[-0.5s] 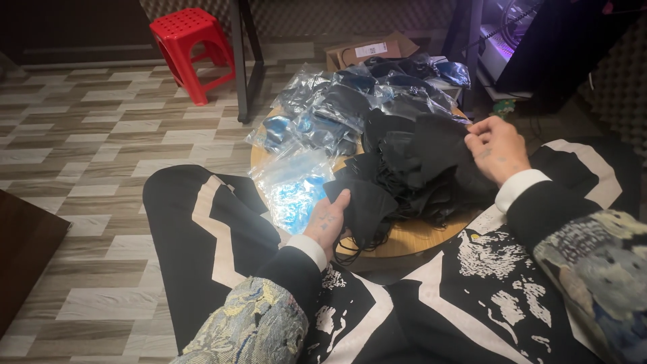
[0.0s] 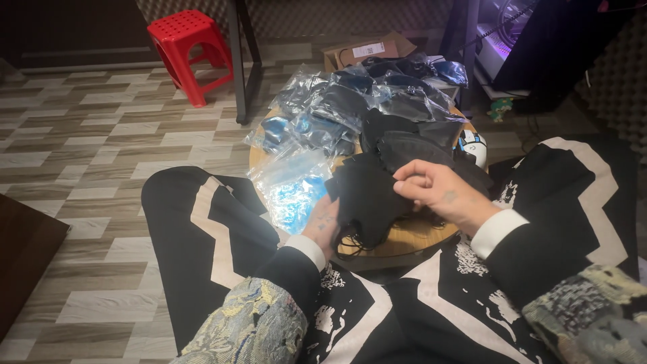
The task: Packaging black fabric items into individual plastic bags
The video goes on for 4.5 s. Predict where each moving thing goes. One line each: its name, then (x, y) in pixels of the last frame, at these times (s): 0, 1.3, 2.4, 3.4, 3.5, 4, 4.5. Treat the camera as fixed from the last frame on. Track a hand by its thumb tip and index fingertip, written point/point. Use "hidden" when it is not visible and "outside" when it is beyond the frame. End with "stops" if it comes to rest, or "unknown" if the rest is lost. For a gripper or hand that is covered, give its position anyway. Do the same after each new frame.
black fabric mask: (370, 194) (373, 206) (365, 207) (363, 205) (363, 205) (358, 200) hidden
black fabric mask: (414, 154) (414, 154) (414, 154) (416, 163) (417, 162) (426, 184) (376, 205)
left hand: (357, 182)/(353, 189) (336, 166)/(363, 162) (345, 186)/(340, 196) (344, 187)/(340, 195) (344, 186)/(339, 195) (339, 181)/(335, 189) (362, 186)/(363, 198)
right hand: (401, 187)/(398, 179) (391, 187)/(384, 197) (415, 186)/(414, 182) (440, 165)/(444, 151) (443, 159)/(445, 150) (444, 163)/(444, 161) (401, 194)/(403, 188)

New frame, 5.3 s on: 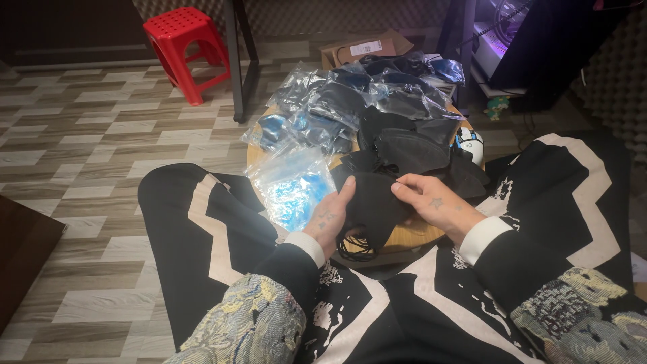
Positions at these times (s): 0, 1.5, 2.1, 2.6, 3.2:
stack of black fabric masks: (370, 210) (362, 205) (360, 205) (361, 206) (349, 201)
black fabric mask: (376, 204) (364, 201) (360, 201) (362, 202) (350, 196)
black fabric mask: (410, 151) (410, 151) (410, 151) (407, 158) (394, 196)
left hand: (360, 167)/(356, 188) (345, 183)/(345, 194) (344, 183)/(344, 192) (343, 184)/(343, 192) (340, 178)/(337, 186)
right hand: (394, 187)/(390, 189) (414, 169)/(419, 157) (418, 170)/(437, 141) (431, 157)/(436, 146) (407, 173)/(400, 166)

